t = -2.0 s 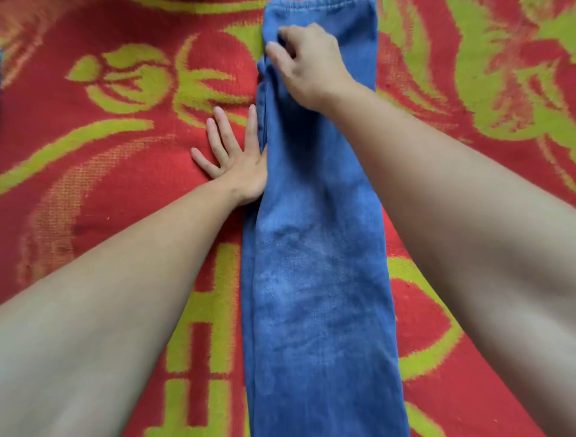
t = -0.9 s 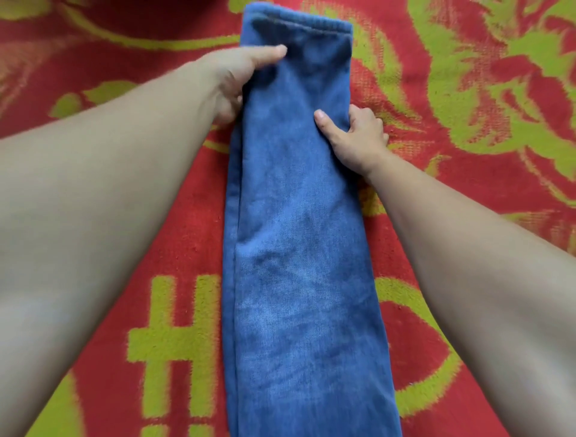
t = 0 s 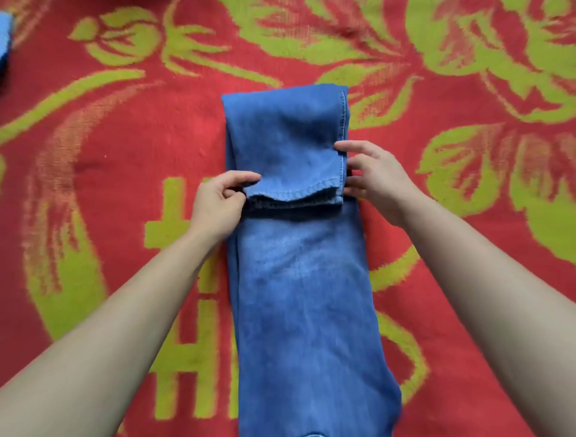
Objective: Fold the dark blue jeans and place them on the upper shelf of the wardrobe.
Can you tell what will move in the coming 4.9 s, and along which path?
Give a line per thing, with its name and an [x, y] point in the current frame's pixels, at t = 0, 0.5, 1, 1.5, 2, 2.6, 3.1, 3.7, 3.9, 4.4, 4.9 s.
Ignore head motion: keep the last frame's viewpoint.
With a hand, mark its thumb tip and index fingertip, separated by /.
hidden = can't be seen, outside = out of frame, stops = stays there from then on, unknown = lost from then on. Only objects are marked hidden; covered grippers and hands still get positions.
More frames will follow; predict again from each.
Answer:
dark blue jeans: [301, 275] [309, 308] [306, 307] [305, 289] [305, 282] [311, 344] [315, 406] [317, 403] [315, 343] [324, 404] outside
left hand: [238, 198]/[262, 180] [261, 210]/[249, 207] [266, 161]/[266, 124] [259, 129]/[250, 98] [250, 164]/[234, 161] [243, 233]/[231, 213] [232, 368]/[248, 359] [284, 330]/[274, 312] [281, 285]/[265, 258] [276, 363]/[260, 329] outside
right hand: [347, 161]/[333, 151] [337, 202]/[348, 179] [318, 174]/[319, 131] [299, 156]/[308, 114] [300, 166]/[327, 166] [343, 225]/[347, 196] [393, 369]/[357, 355] [346, 330]/[341, 316] [356, 281]/[363, 255] [380, 356]/[395, 322] outside

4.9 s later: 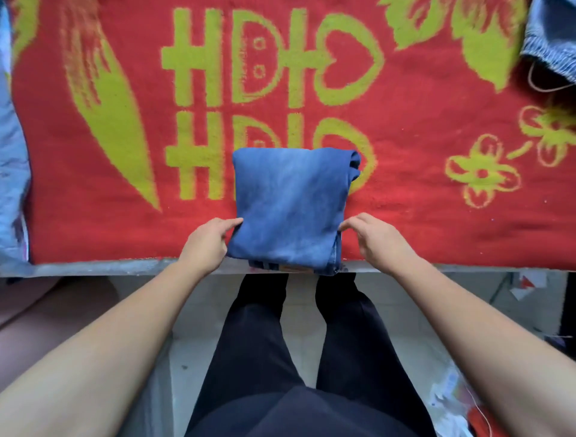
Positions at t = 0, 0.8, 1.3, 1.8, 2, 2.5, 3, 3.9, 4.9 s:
dark blue jeans: [292, 209] [296, 217] [298, 214] [298, 225] [298, 229] outside hidden hidden hidden
left hand: [219, 238]/[239, 215] [279, 220]/[264, 189] [276, 194]/[271, 147] [277, 210]/[282, 148] [275, 209]/[278, 159] unknown
right hand: [358, 237]/[340, 226] [313, 210]/[326, 176] [323, 193]/[318, 137] [313, 209]/[324, 180] [313, 207]/[316, 182] unknown

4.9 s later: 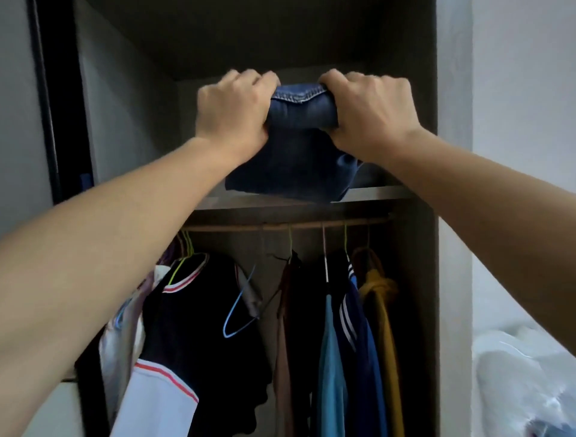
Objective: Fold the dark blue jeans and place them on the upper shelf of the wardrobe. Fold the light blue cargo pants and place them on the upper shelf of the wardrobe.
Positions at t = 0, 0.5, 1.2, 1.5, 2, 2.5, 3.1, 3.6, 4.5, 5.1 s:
dark blue jeans: [297, 144] [262, 142] [262, 180] [264, 180] [258, 182] [258, 182] [258, 182] hidden hidden hidden
left hand: [253, 112]/[266, 84] [233, 117]/[238, 92] [253, 198]/[256, 185] [245, 196]/[259, 187] [256, 161]/[258, 157] [257, 135]/[252, 123] [347, 294]/[337, 254] unknown
right hand: [328, 120]/[328, 78] [278, 111]/[278, 85] [279, 194]/[283, 180] [290, 191]/[282, 182] [276, 149]/[287, 147] [299, 151]/[310, 135] [469, 346]/[484, 291] unknown

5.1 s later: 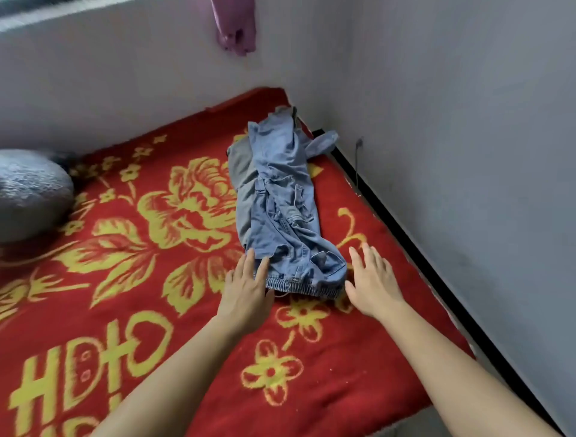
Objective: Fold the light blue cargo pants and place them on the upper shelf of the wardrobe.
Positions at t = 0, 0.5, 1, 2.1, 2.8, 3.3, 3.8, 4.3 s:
light blue cargo pants: [286, 207] [283, 214] [287, 242] [50, 369] outside outside outside [96, 392]
left hand: [274, 286]/[265, 253] [266, 301]/[270, 277] [264, 316]/[261, 312] unknown
right hand: [346, 276]/[355, 242] [314, 305]/[316, 282] [306, 333]/[312, 323] unknown

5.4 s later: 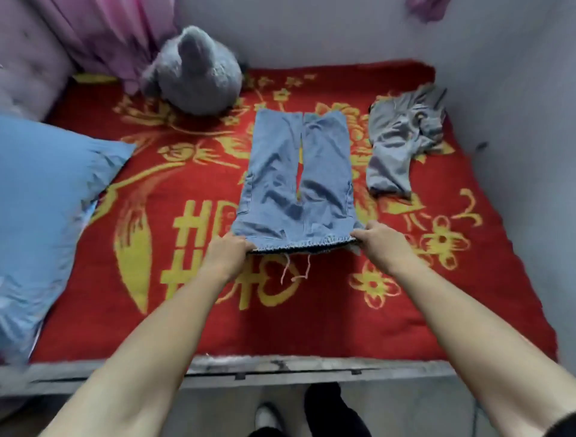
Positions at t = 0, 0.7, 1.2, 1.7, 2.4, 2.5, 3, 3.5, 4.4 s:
light blue cargo pants: [299, 185] [302, 244] [302, 249] [305, 243] [309, 235] [306, 232] [273, 240] [268, 244] [269, 268]
left hand: [248, 249]/[259, 246] [262, 335]/[269, 320] [299, 314]/[293, 315] [325, 296]/[312, 289] [344, 309]/[340, 301] [329, 307]/[326, 297] [238, 312]/[236, 307] [245, 287]/[244, 306] [246, 325]/[241, 333]
right hand: [351, 243]/[351, 239] [338, 335]/[337, 326] [359, 295]/[354, 293] [360, 254]/[360, 256] [357, 249]/[349, 245] [349, 240]/[340, 237] [242, 247]/[243, 235] [283, 262]/[303, 260] [293, 333]/[300, 332]

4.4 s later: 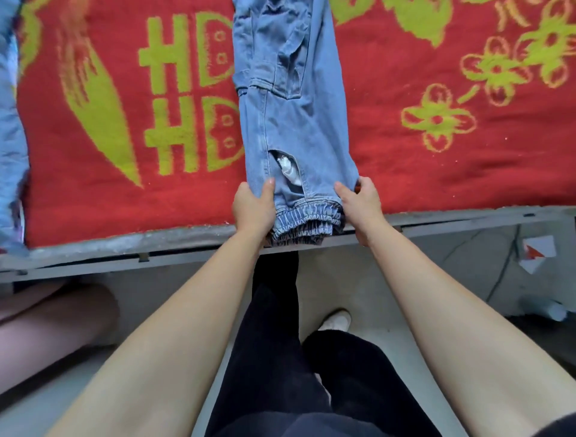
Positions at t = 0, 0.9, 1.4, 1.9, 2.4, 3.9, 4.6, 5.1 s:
light blue cargo pants: [292, 90] [296, 89] [294, 69] [285, 44] [289, 65] [305, 139] [296, 95] [290, 77]
left hand: [270, 178]/[263, 190] [273, 70]/[259, 66] [283, 30]/[278, 36] [246, 13]/[243, 31] [239, 18]/[243, 38] [293, 217]/[290, 222] [246, 136]/[244, 136] [272, 93]/[261, 114]
right hand: [335, 182]/[342, 183] [321, 52]/[328, 50] outside outside outside [346, 233]/[344, 246] [339, 111]/[341, 112] [317, 93]/[335, 118]

